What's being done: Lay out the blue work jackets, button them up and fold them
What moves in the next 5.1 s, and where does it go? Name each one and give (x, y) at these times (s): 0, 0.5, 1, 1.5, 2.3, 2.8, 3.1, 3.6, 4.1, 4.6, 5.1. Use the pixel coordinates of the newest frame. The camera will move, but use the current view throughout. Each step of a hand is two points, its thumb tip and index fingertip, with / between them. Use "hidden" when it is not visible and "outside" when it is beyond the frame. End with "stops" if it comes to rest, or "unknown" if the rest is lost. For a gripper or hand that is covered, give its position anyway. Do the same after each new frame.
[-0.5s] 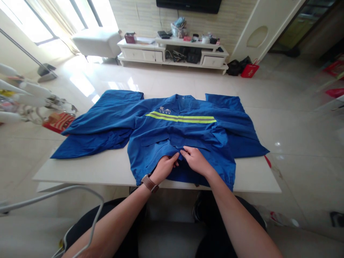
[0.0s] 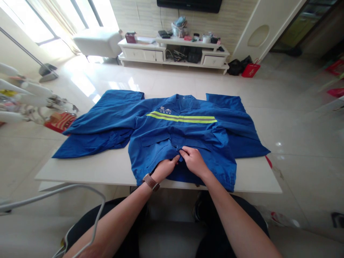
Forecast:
left hand: (179, 158)/(179, 162) (180, 154)/(178, 161) (180, 153)/(179, 163) (181, 153)/(179, 161) (180, 153)/(173, 162) (177, 152)/(171, 160) (184, 159)/(179, 170) (195, 175)/(195, 178) (179, 150)/(176, 154) (182, 162)/(182, 160) (182, 163)/(183, 161)
right hand: (180, 151)/(185, 158) (180, 150)/(186, 158) (180, 148)/(184, 156) (180, 148)/(184, 156) (181, 147)/(186, 154) (181, 147)/(187, 153) (191, 141)/(193, 147) (194, 141)/(199, 148) (180, 163)/(182, 167) (182, 155)/(183, 155) (184, 157)/(183, 158)

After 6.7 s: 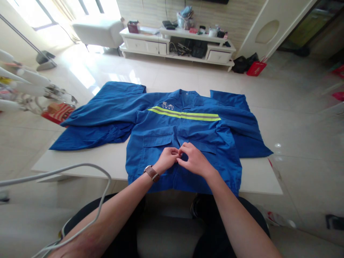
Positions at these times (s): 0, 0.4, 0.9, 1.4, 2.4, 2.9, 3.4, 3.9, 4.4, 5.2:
blue work jacket with yellow reflective stripes: (181, 131) (181, 132) (181, 131) (181, 131) (180, 132) (180, 131) (180, 133) (182, 135) (182, 136) (183, 140)
left hand: (184, 156)/(182, 157) (183, 156)/(181, 157) (182, 155)/(179, 149) (185, 155)/(180, 150) (177, 157)/(181, 153) (178, 157)/(181, 154) (176, 165)/(181, 163) (178, 165)/(181, 158) (179, 168)/(180, 162) (182, 179)/(180, 181)
right hand: (178, 158)/(180, 159) (184, 158)/(178, 157) (184, 157)/(187, 159) (188, 154)/(184, 152) (184, 153)/(180, 152) (184, 154)/(182, 153) (188, 151)/(185, 148) (194, 168)/(191, 171) (186, 163)/(182, 160) (183, 160)/(186, 157)

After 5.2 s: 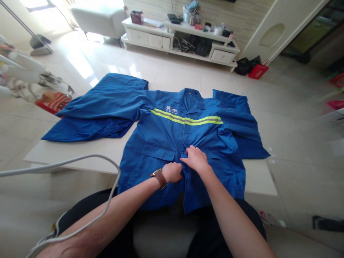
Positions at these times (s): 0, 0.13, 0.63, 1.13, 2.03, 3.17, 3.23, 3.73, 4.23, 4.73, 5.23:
left hand: (181, 177)/(178, 179) (181, 178)/(179, 179) (184, 153)/(180, 152) (180, 153)/(183, 149) (178, 152)/(181, 150) (178, 152)/(183, 150) (178, 152)/(183, 149) (179, 157)/(184, 154) (180, 164)/(184, 161) (188, 156)/(185, 162) (191, 150)/(193, 154)
right hand: (182, 158)/(186, 155) (183, 159)/(184, 154) (190, 151)/(188, 152) (188, 153)/(186, 154) (185, 151)/(185, 149) (186, 148)/(185, 148) (186, 148)/(185, 148) (188, 146)/(188, 145) (187, 147)/(187, 152) (192, 156)/(194, 162) (194, 146)/(193, 150)

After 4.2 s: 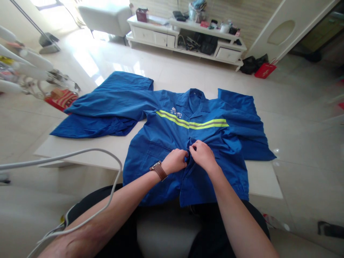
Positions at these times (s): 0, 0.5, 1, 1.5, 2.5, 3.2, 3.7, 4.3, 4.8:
left hand: (184, 162)/(188, 160) (192, 155)/(189, 160) (196, 149)/(197, 153) (196, 155)/(196, 158) (191, 142)/(193, 138) (188, 140)/(193, 138) stops
right hand: (191, 146)/(191, 151) (197, 155)/(198, 161) (199, 145)/(198, 149) (192, 139)/(197, 140) (199, 140)/(197, 143) (197, 136)/(195, 136) stops

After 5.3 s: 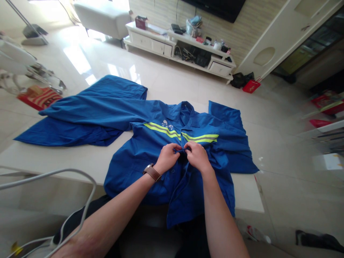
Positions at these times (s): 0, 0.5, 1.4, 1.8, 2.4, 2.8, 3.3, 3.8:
left hand: (177, 153)/(182, 149) (177, 153)/(182, 149) (177, 153)/(182, 149) (176, 153)/(181, 149) (176, 158)/(179, 157) (183, 148)/(178, 146) (176, 147)/(178, 144) (177, 147)/(180, 145)
right hand: (187, 150)/(184, 150) (187, 149)/(183, 148) (185, 151)/(184, 149) (186, 149)/(184, 149) (194, 149)/(194, 150) (193, 156)/(197, 158) (189, 157)/(195, 160) (184, 148)/(185, 147)

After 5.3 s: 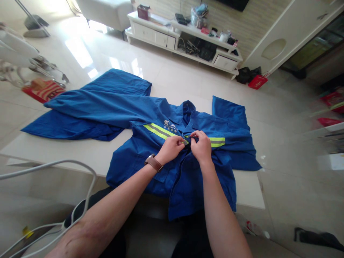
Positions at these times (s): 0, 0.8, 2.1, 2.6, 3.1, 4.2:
left hand: (182, 145)/(186, 146) (180, 142)/(185, 139) (182, 143)/(184, 148) (182, 144)/(184, 149) (180, 142)/(186, 142) (178, 146)/(183, 144)

